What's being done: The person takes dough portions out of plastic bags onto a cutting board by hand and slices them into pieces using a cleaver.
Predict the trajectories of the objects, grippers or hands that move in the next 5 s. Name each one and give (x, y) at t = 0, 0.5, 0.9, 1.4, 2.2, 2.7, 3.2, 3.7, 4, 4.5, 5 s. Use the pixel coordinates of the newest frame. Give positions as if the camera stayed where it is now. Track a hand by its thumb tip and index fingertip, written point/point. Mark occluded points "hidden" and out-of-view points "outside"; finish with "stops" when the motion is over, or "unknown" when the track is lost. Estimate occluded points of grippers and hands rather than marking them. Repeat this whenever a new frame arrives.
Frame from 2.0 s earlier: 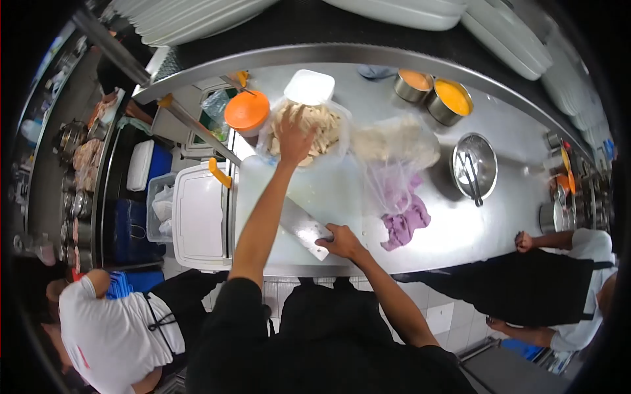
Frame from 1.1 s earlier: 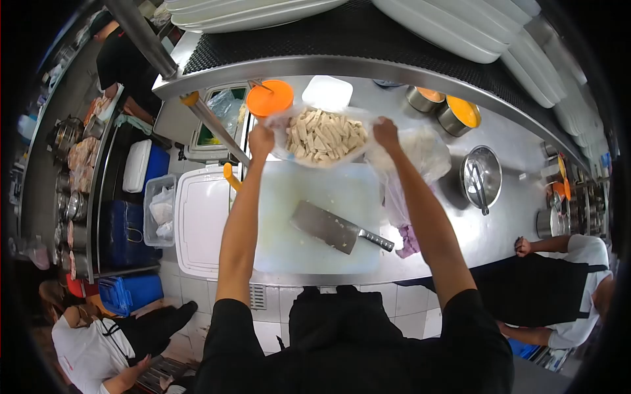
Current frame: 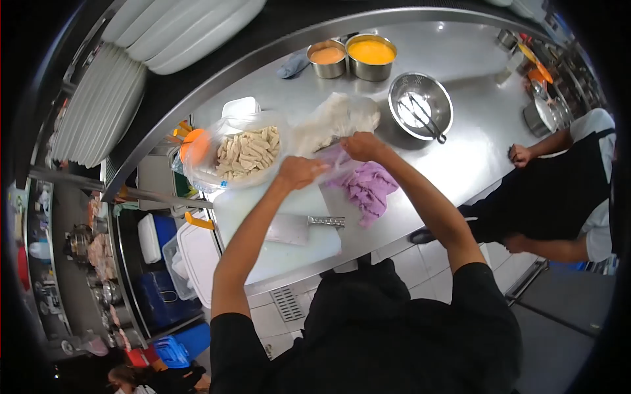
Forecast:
steel cleaver: (294, 228) (294, 228) (294, 228) (287, 225) (335, 215) (257, 233) (308, 249) (338, 235) (335, 231) (329, 223) (325, 217)
plastic carrier bag of dough packs: (335, 130) (341, 127) (351, 126) (338, 134) stops
small clear plastic bag: hidden (317, 115) (315, 115) (263, 147) (271, 214) (268, 212) (265, 212) (277, 214) (277, 215) (280, 211) (276, 215)
left hand: (323, 164)/(319, 158) (331, 138)/(325, 130) (324, 120)/(324, 117) (216, 136)/(222, 145) (239, 235)/(246, 240) (232, 237)/(235, 239) (222, 230)/(223, 231) (273, 203)/(266, 198) (263, 193)/(260, 195) (264, 185)/(262, 188) (264, 192)/(261, 198)
right hand: (353, 146)/(349, 142) (332, 228)/(330, 222) (346, 245)/(346, 240) (312, 234)/(313, 214) (340, 235)/(342, 226) (269, 254)/(263, 246) (322, 269)/(318, 263) (345, 261)/(349, 249) (346, 256)/(348, 244) (342, 245)/(345, 236) (339, 238)/(342, 227)

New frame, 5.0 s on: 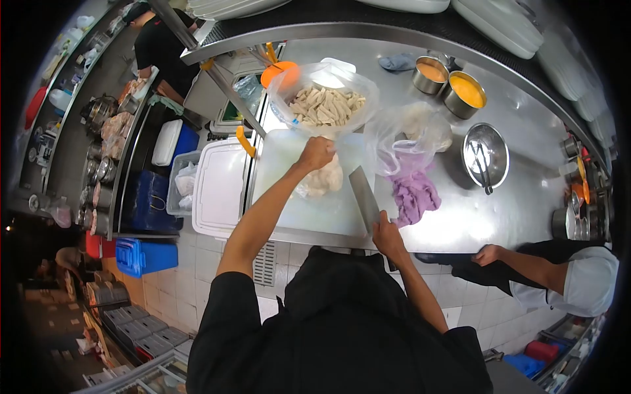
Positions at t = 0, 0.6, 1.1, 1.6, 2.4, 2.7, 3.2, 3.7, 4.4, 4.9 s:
steel cleaver: (365, 200) (361, 172) (347, 166) (347, 168) (353, 170) (357, 169) (377, 206) (380, 208) (380, 209) (384, 228)
small clear plastic bag: (321, 175) (323, 149) (226, 182) (215, 146) (243, 96) (243, 96) hidden hidden hidden hidden
round dough portion: hidden (334, 178) (334, 178) (334, 178) (334, 178) (334, 178) (337, 174) (349, 200) stops
round dough portion: hidden (315, 187) (315, 187) (315, 187) (315, 187) (315, 187) (318, 188) (320, 189) (313, 185) (302, 179)
cluster of dough portions: hidden (325, 161) (317, 156) (317, 156) (317, 156) (317, 156) (318, 150) (312, 148) (294, 152) (294, 152)
left hand: (332, 147)/(326, 151) (334, 125)/(320, 124) (196, 172)/(203, 168) (192, 146)/(195, 142) (223, 190)/(224, 189) (235, 217)/(234, 214) (344, 174)/(335, 161) (349, 173)/(346, 157) (331, 198)/(339, 182) (350, 206)/(350, 189)
right hand: (375, 223)/(382, 215) (371, 198)/(374, 190) (360, 196)/(358, 185) (355, 197)/(355, 183) (359, 192)/(361, 182) (367, 193)/(369, 186) (382, 233)/(388, 226) (385, 234)/(393, 229) (384, 236)/(392, 232) (385, 246)/(384, 245)

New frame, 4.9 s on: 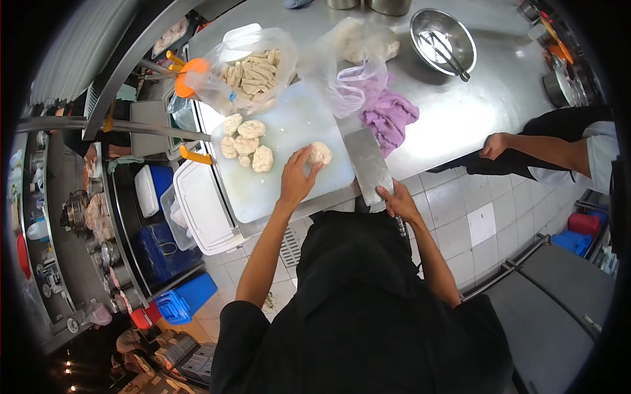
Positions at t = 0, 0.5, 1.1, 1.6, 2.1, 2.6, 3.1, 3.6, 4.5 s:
steel cleaver: (369, 165) (355, 163) (347, 154) (333, 148) (308, 141) (341, 146) (308, 142) (309, 142) (298, 119)
round dough portion: (319, 154) (324, 161) (324, 160) (322, 161) (318, 159) (321, 162) (302, 156) stops
left hand: (319, 162)/(311, 145) (321, 166)/(318, 156) (322, 166)/(319, 157) (320, 165)/(319, 158) (314, 170)/(307, 160) (327, 174)/(313, 153) (311, 162)/(295, 149) (311, 167)/(293, 150) (282, 207)/(254, 192)
right hand: (378, 184)/(378, 183) (367, 183)/(368, 177) (363, 170)/(364, 164) (342, 170)/(347, 161) (322, 175)/(328, 166) (357, 172)/(362, 162) (332, 173)/(331, 162) (331, 172)/(331, 159) (327, 135)/(316, 124)

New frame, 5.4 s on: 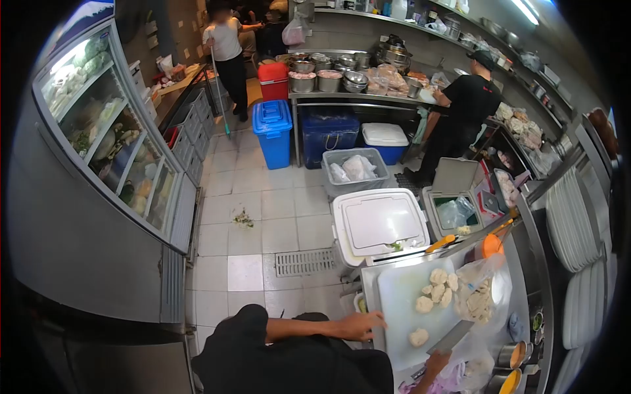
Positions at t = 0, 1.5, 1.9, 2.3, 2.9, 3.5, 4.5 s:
steel cleaver: (451, 340) (460, 337) (464, 340) (456, 340) stops
left hand: (372, 333)/(383, 322) (301, 288)/(299, 288) (289, 287)/(287, 287) (299, 290)/(297, 289) (305, 295)/(305, 289) (295, 292)/(294, 287) (297, 298)/(297, 298)

